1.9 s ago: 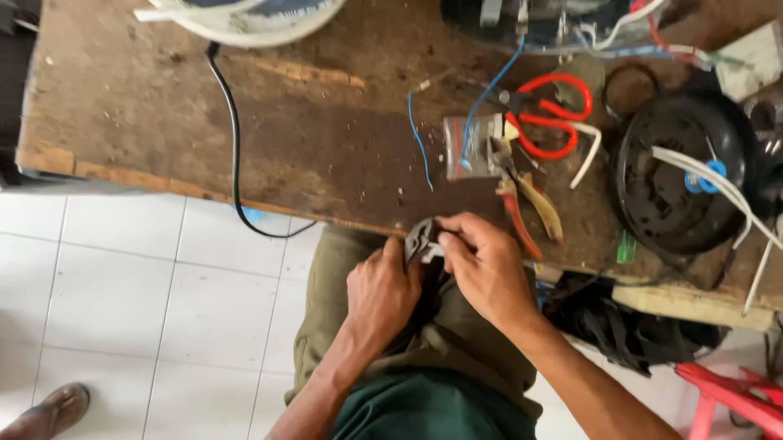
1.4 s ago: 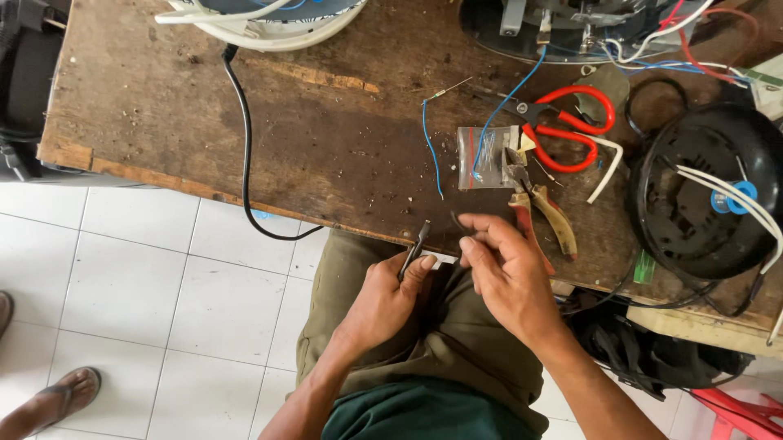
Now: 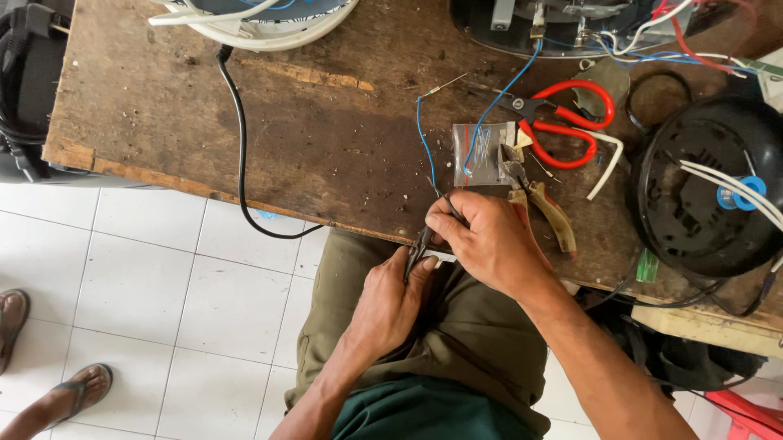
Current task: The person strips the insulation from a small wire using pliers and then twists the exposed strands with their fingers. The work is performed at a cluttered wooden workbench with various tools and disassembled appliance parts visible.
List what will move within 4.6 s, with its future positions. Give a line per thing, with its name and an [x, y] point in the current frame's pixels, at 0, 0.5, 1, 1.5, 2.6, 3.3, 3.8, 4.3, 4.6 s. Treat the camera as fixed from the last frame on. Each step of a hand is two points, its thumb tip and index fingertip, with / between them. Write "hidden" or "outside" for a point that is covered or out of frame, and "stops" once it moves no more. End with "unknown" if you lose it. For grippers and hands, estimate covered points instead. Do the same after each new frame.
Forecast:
thin metal needle file: [455, 211] [464, 213] [472, 214] [476, 215] hidden hidden hidden [457, 218] [451, 214]
left hand: [432, 259]/[419, 276] [436, 255]/[421, 276] [432, 259]/[409, 269] [434, 261]/[408, 267] [421, 271]/[406, 276] [422, 275]/[405, 275] [422, 266]/[408, 274] [431, 260]/[415, 281] [428, 259]/[419, 280]
right hand: [435, 216]/[428, 224] [465, 225]/[446, 195] [445, 222]/[444, 234] [450, 229]/[449, 237] [460, 257]/[431, 233] [461, 246]/[441, 239] [450, 228]/[440, 212] [438, 225]/[429, 212] [433, 224]/[423, 216]

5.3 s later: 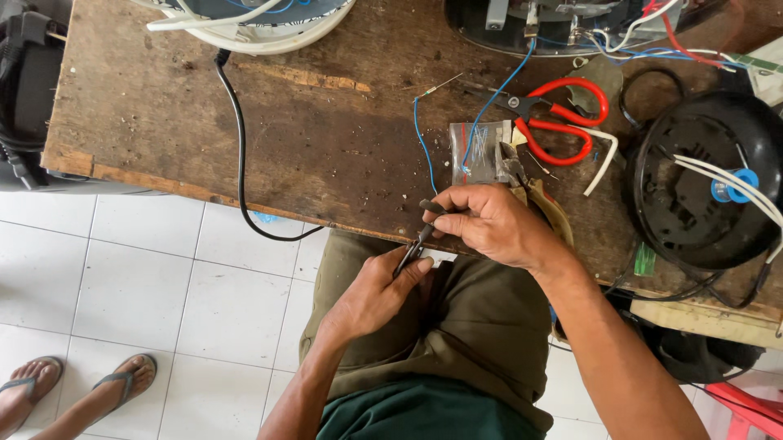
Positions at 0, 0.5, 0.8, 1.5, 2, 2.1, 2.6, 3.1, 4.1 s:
slip-joint pliers with worn beige handles: [410, 254] [410, 254] [410, 255] [420, 257] [423, 256] stops
left hand: [429, 254]/[419, 275] [426, 255]/[411, 276] [426, 253]/[414, 275] [427, 264]/[415, 276] [425, 275]/[410, 267] [426, 275]/[411, 268] [425, 276]/[411, 269] [425, 273]/[412, 269] [423, 268]/[411, 265]
right hand: [434, 222]/[425, 219] [432, 223]/[424, 221] [432, 226]/[424, 224] [473, 244]/[448, 218] [463, 246]/[449, 242] [462, 250]/[449, 254] [459, 240]/[447, 245] [472, 245]/[459, 235] [451, 235]/[439, 223]

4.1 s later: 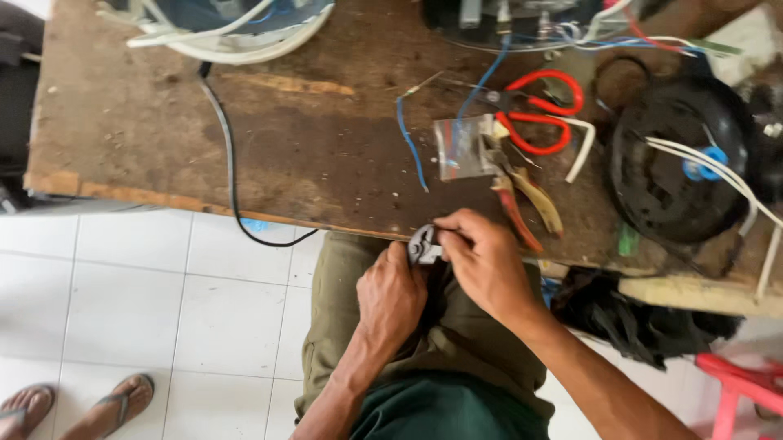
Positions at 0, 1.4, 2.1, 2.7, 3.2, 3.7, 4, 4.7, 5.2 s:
slip-joint pliers with worn beige handles: [417, 249] [418, 255] [363, 147] stops
thin metal needle file: hidden [461, 197] [486, 182] [484, 204] [482, 211] [456, 185] [458, 189] [465, 199] [465, 199]
tiny wire piece with metal tip: hidden [432, 222] [447, 189] [441, 206] [433, 208] [423, 210] [426, 211] [411, 218] [434, 228]
left hand: [418, 267]/[405, 265] [437, 272]/[442, 276] [425, 190]/[424, 174] [437, 214]/[441, 213] [428, 213]/[433, 213] [414, 211]/[423, 212] [423, 213]/[427, 213] [405, 221]/[413, 223] [421, 225]/[427, 229]
right hand: [444, 232]/[431, 222] [436, 210]/[431, 215] [458, 189]/[453, 183] [450, 203]/[441, 199] [448, 211]/[438, 197] [460, 189]/[441, 160] [461, 201]/[442, 182] [454, 238]/[443, 227] [453, 236]/[439, 226]

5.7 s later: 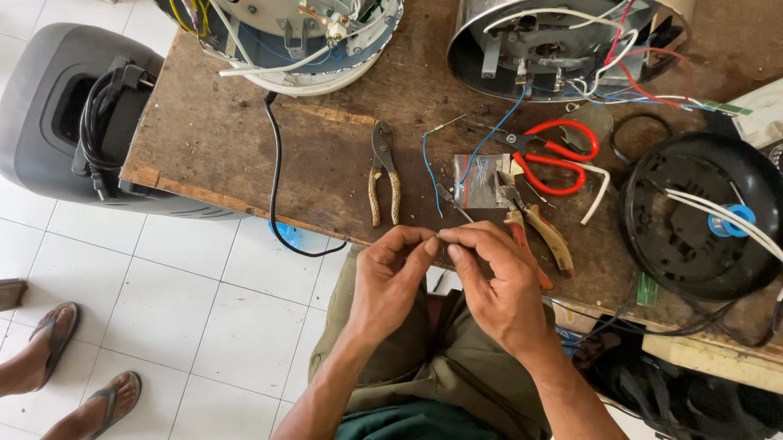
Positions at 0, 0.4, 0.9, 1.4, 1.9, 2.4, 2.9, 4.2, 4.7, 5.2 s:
tiny wire piece with metal tip: [437, 236] [437, 240] [437, 238] [442, 237] [442, 240] [443, 239] [440, 237] [443, 243] [410, 238] hidden
left hand: [434, 242]/[438, 240] [422, 240]/[432, 243] [424, 235]/[432, 240] [435, 240]/[438, 234] [436, 242]/[438, 238] [436, 242]/[439, 237] [437, 242]/[442, 242] [443, 245]/[446, 249] [404, 242]/[410, 243] [413, 236]/[423, 239]
right hand: [452, 242]/[437, 230] [452, 243]/[441, 232] [451, 244]/[439, 234] [453, 242]/[442, 232] [453, 242]/[442, 232] [454, 242]/[443, 231] [456, 242]/[443, 231] [455, 249]/[442, 237] [420, 240]/[410, 233] [431, 247]/[417, 238]

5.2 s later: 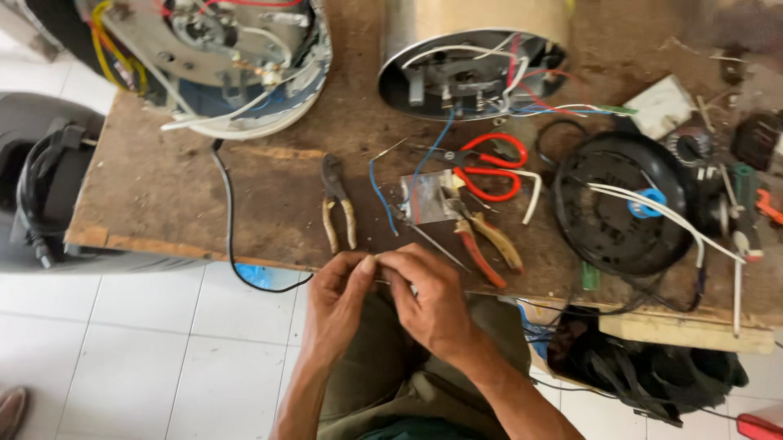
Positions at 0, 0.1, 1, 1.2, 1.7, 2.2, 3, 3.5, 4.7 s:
slip-joint pliers with worn beige handles: [335, 200] [335, 200] [346, 194] [354, 198] [446, 276] [412, 292] [408, 287] [414, 288] [415, 290]
tiny wire piece with metal tip: hidden hidden hidden hidden [355, 261] [368, 268] [376, 258] [384, 258] [388, 258]
left hand: [369, 259]/[379, 260] [367, 264]/[371, 269] [336, 270]/[337, 260] [328, 267]/[327, 253] [352, 269]/[354, 260] [367, 272]/[372, 265] [373, 260]/[380, 256] [380, 260]/[388, 251] [382, 259]/[384, 259]
right hand: [385, 266]/[371, 260] [390, 270]/[377, 259] [319, 242]/[352, 203] [351, 213]/[363, 194] [421, 289]/[436, 306] [401, 309]/[405, 315] [398, 303]/[400, 307] [400, 301]/[411, 310] [402, 302]/[415, 315]

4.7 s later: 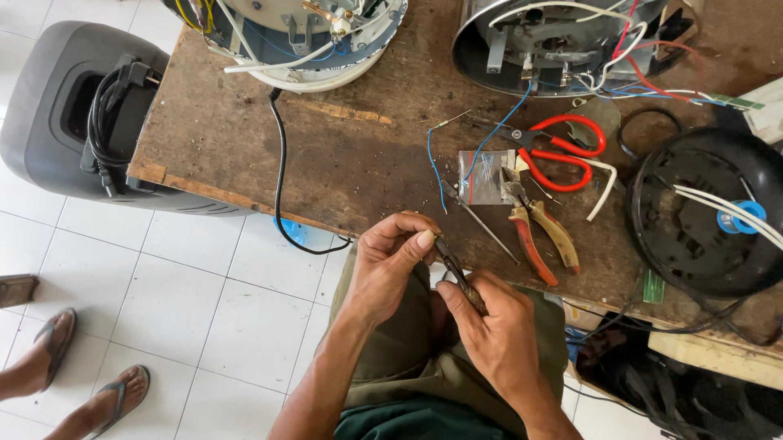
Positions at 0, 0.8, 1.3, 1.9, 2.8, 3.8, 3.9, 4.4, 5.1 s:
slip-joint pliers with worn beige handles: [458, 274] [461, 275] [458, 278] [462, 277] [442, 279] [427, 282] [425, 284] [432, 284] [435, 281]
thin metal needle file: [482, 224] [482, 224] [482, 224] [482, 224] [482, 224] hidden hidden hidden [464, 277]
left hand: [430, 237]/[431, 237] [434, 241]/[434, 244] [437, 249]/[442, 247] [454, 273]/[457, 243] [455, 284]/[444, 260] [439, 287]/[423, 302] [437, 288]/[420, 302] [443, 292]/[425, 305] [445, 287]/[425, 299]
right hand: [444, 285]/[455, 300] [447, 286]/[455, 292] [445, 288]/[469, 278] [447, 283]/[450, 286] [426, 317]/[430, 328] [491, 230]/[476, 202] [486, 226]/[478, 200] [509, 258]/[502, 232] [473, 280]/[456, 261]

